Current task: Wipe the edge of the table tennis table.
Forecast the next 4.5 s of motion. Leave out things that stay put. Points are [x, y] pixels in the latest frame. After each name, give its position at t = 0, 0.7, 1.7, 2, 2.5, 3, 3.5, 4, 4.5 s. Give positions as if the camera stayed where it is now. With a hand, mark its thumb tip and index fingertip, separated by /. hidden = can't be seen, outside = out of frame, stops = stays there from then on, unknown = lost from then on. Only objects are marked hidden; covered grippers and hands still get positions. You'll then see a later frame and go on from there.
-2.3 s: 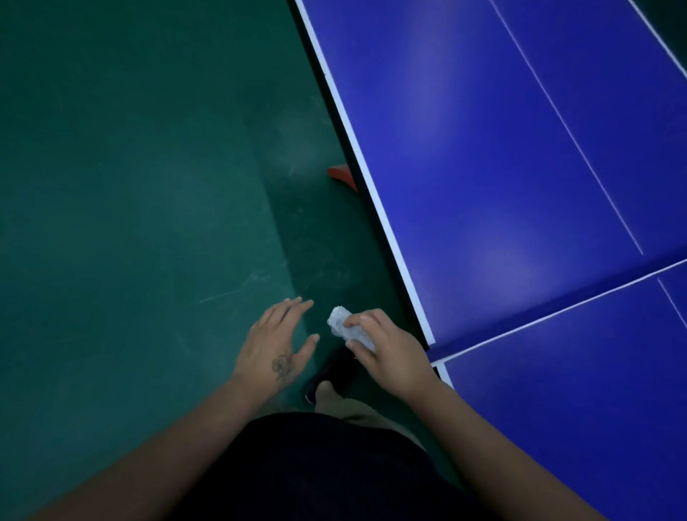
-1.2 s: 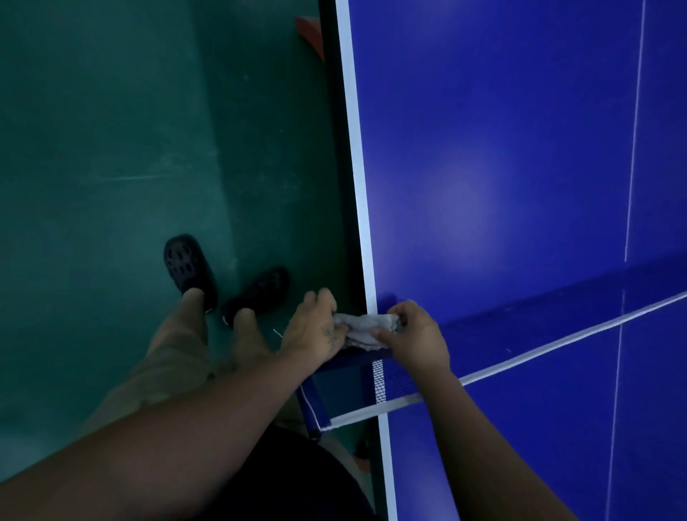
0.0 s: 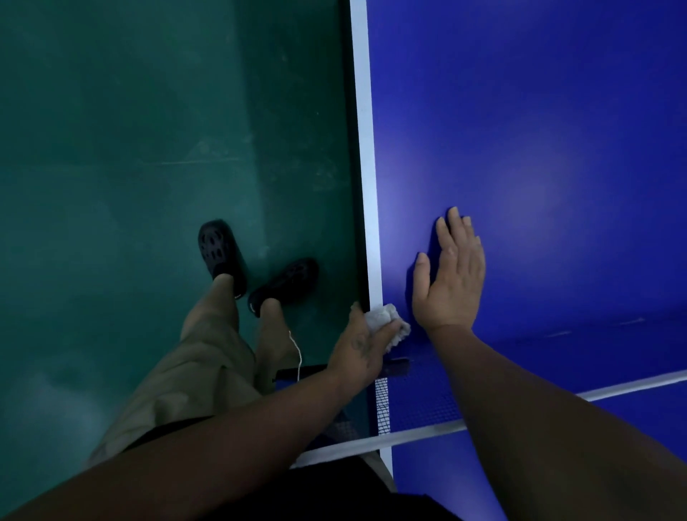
small white cleaning cloth: [384, 324] [384, 313] [375, 233] [380, 284] [376, 226] [369, 149] [376, 186] [364, 69] outside
left hand: [403, 318]/[373, 314] [414, 310]/[359, 286] [405, 236]/[354, 209] [415, 284]/[353, 251] [413, 227]/[349, 194] [412, 130]/[352, 140] [402, 157]/[355, 146] [392, 25]/[340, 62] outside/[346, 25]
right hand: [430, 253]/[446, 222] [432, 252]/[447, 221] [432, 253]/[449, 222] [431, 254]/[448, 222] [432, 253]/[448, 222] [432, 253]/[449, 219] [436, 228]/[448, 200] [437, 31]/[469, 4] [436, 37]/[469, 7]

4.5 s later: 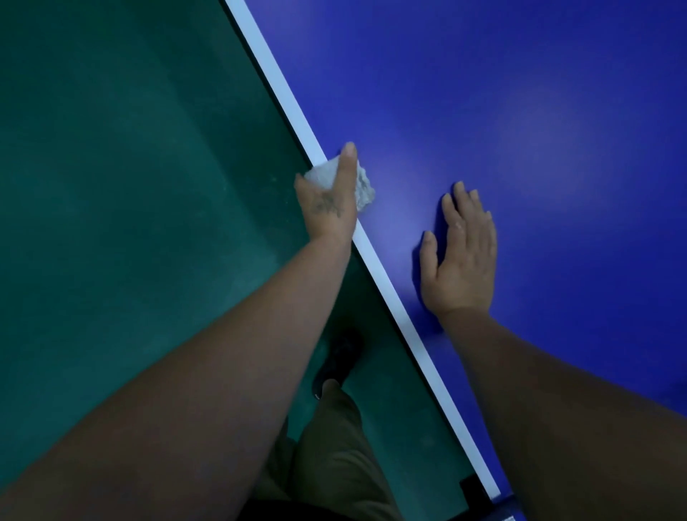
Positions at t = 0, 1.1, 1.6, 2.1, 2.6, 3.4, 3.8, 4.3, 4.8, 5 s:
small white cleaning cloth: [339, 183] [299, 106] [303, 110] [280, 67] [285, 74] outside outside outside outside outside
left hand: [354, 151]/[340, 205] [303, 67]/[305, 110] [313, 82]/[294, 110] [288, 23]/[278, 72] [295, 39]/[272, 74] outside outside outside outside outside
right hand: [437, 231]/[456, 196] [435, 230]/[456, 196] [432, 219]/[447, 186] outside [341, 1]/outside outside outside outside stops

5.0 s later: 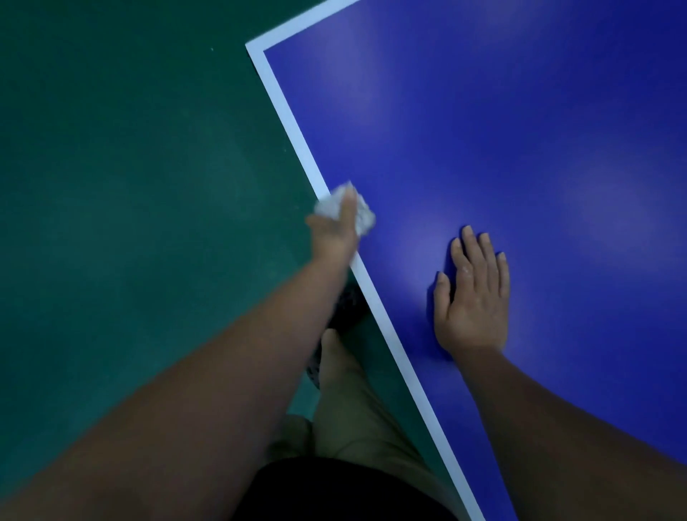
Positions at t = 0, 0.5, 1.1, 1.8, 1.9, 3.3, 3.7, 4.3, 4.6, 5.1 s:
small white cleaning cloth: [345, 209] [338, 188] [299, 110] [271, 54] [277, 75] [334, 10] [305, 34] [346, 29] outside outside
left hand: [355, 184]/[356, 213] [345, 168]/[347, 190] [311, 70]/[307, 123] [274, 28]/[283, 69] [285, 43]/[292, 93] [352, 19]/[330, 27] [324, 31]/[316, 36] [364, 21]/[355, 24] outside outside
right hand: [451, 271]/[464, 241] [453, 271]/[465, 240] [372, 82]/[397, 53] [375, 87]/[399, 57] [376, 86]/[398, 55] [373, 84]/[397, 54] [394, 59]/[420, 28] [421, 40]/[461, 24] stops

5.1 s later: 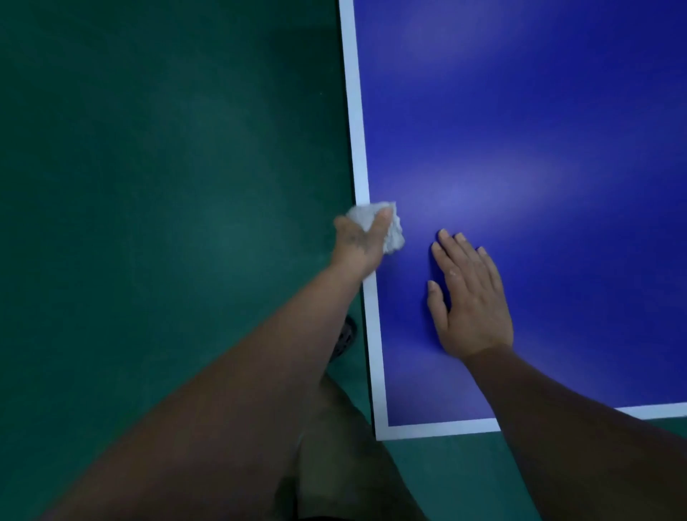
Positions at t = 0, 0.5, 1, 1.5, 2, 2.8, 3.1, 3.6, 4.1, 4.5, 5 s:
small white cleaning cloth: [376, 224] [377, 234] [377, 226] [375, 220] [368, 88] [360, 44] [364, 70] [362, 59] [360, 68] outside outside
left hand: [394, 202]/[368, 226] [392, 214]/[381, 238] [393, 212]/[369, 226] [393, 205]/[364, 220] [383, 63]/[348, 92] [386, 10]/[348, 66] [381, 43]/[350, 78] [386, 33]/[350, 67] [380, 49]/[349, 78] outside outside
right hand: [439, 279]/[443, 242] [439, 278]/[445, 239] [438, 276]/[443, 237] [442, 272]/[447, 233] [418, 74]/[449, 49] [417, 82]/[448, 52] [417, 81]/[448, 51] [416, 79]/[447, 53] [416, 79]/[445, 52] outside outside

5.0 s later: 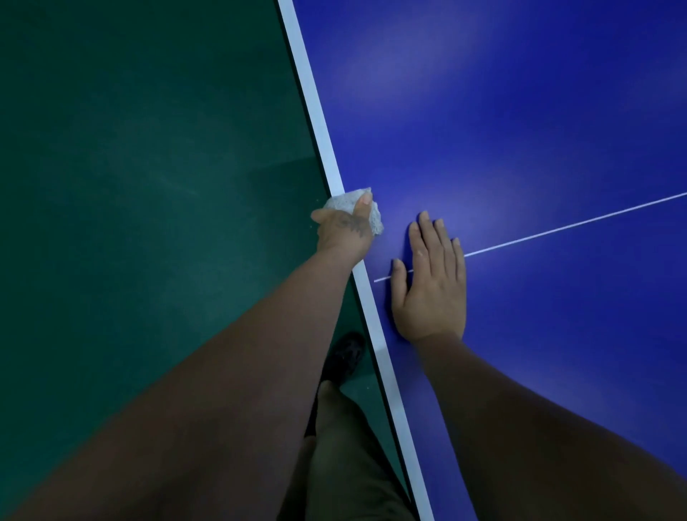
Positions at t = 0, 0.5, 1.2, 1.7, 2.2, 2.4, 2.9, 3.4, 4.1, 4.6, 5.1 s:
small white cleaning cloth: [353, 209] [338, 159] [346, 192] [335, 138] [343, 172] [329, 122] [297, 7] outside [294, 4] outside [300, 19]
left hand: [365, 189]/[336, 214] [353, 138]/[327, 165] [362, 175]/[358, 210] [347, 130]/[351, 146] [355, 149]/[325, 175] [341, 92]/[309, 128] outside/[278, 16] outside outside/[298, 25] outside outside/[284, 22]
right hand: [407, 256]/[424, 221] [407, 257]/[425, 224] [405, 256]/[423, 223] [405, 256]/[422, 223] [398, 190]/[422, 158] [374, 114]/[387, 86] [350, 53]/[372, 21] [351, 58]/[373, 25] [351, 53]/[373, 24] [350, 53]/[371, 22] [337, 14]/outside

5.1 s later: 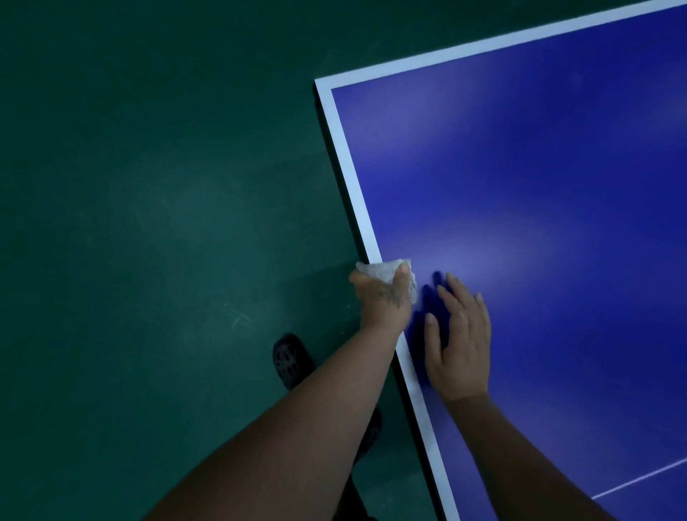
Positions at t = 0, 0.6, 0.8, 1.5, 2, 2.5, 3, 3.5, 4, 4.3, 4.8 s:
small white cleaning cloth: [388, 279] [349, 148] [340, 121] [341, 132] [338, 77] [356, 84] [394, 82] [367, 86] [406, 82] [397, 87] [506, 61]
left hand: [402, 264]/[367, 269] [361, 129]/[333, 151] [350, 98]/[323, 124] [368, 101]/[334, 145] [354, 66]/[333, 59] [364, 104]/[357, 63] [410, 96]/[393, 58] [382, 91]/[370, 77] [430, 77]/[417, 69] [420, 83]/[408, 72] [535, 58]/[509, 53]
right hand: [437, 312]/[444, 285] [402, 148]/[421, 123] [404, 148]/[421, 123] [404, 152]/[421, 126] [402, 148]/[422, 121] [407, 148]/[427, 123] [403, 151]/[425, 126] [406, 148]/[425, 123] [427, 140]/[451, 116] [499, 113]/[533, 115] [499, 116]/[533, 114]

